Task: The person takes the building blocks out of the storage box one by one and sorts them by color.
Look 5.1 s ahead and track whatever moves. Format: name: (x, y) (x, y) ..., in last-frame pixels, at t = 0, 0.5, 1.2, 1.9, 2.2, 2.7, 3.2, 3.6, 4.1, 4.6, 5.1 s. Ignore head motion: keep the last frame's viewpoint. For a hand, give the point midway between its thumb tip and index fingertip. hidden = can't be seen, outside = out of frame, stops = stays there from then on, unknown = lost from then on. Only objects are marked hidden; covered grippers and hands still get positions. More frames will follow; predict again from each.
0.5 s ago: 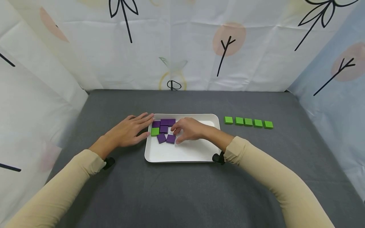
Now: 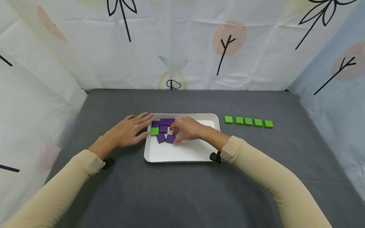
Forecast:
purple square block: (171, 139) (170, 138) (178, 136) (203, 127) (216, 125) (228, 130) (230, 134) stops
right hand: (171, 138) (170, 138) (179, 134) (205, 126) (218, 124) (230, 130) (233, 133) (232, 133) (231, 131) (212, 120) (180, 128)

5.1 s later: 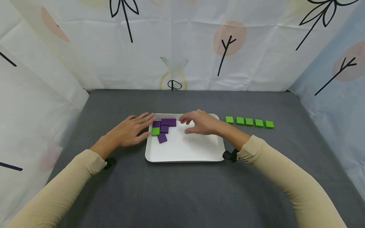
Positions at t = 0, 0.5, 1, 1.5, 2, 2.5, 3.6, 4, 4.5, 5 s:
purple square block: (162, 138) (162, 138) (162, 138) (162, 139) (162, 139) (163, 139) (197, 131) (218, 127) (234, 130) (242, 133)
right hand: (181, 128) (165, 136) (162, 138) (162, 139) (162, 140) (162, 140) (199, 131) (220, 128) (237, 131) (245, 134)

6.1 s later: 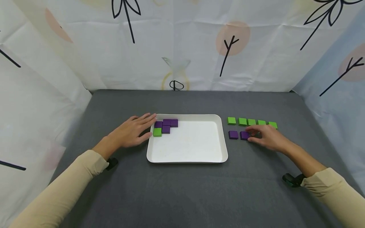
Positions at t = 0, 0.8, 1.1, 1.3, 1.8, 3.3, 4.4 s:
purple square block: (174, 123) (174, 123) (174, 123) (174, 123) (174, 123) (180, 125) (228, 124)
right hand: (247, 136) (219, 122) (200, 120) (189, 122) (177, 126) (181, 126) (231, 125)

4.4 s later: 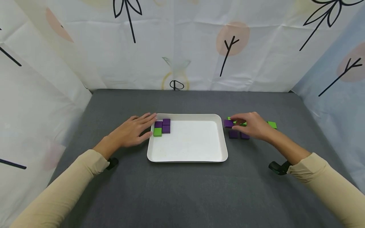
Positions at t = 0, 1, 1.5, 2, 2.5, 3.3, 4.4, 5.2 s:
purple square block: (229, 124) (254, 134) stops
right hand: (231, 125) (257, 134) (257, 136) (257, 136) (243, 123) (189, 119) (168, 129) (166, 131)

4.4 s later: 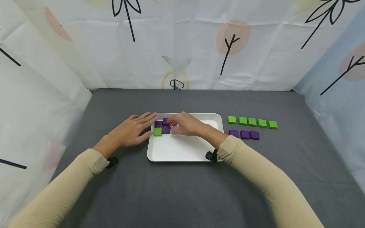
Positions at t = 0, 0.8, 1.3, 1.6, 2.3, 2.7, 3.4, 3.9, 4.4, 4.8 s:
purple square block: (166, 130) (165, 131) (170, 130) (180, 126) (231, 119) (251, 120) (266, 130) (266, 136) stops
right hand: (168, 129) (166, 130) (169, 128) (180, 126) (234, 119) (254, 120) (270, 130) (271, 136) (270, 136) (262, 122)

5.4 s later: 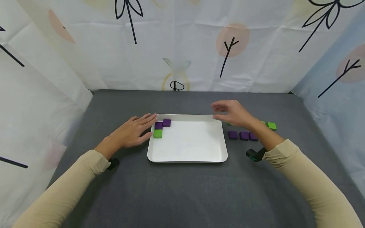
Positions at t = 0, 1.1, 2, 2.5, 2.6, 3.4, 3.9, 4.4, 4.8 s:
purple square block: (167, 123) (167, 123) (167, 125) (167, 126) (169, 125) (192, 116) (218, 115) (245, 119) (264, 126)
right hand: (213, 112) (173, 122) (166, 123) (167, 124) (168, 124) (193, 116) (220, 115) (249, 119) (268, 126)

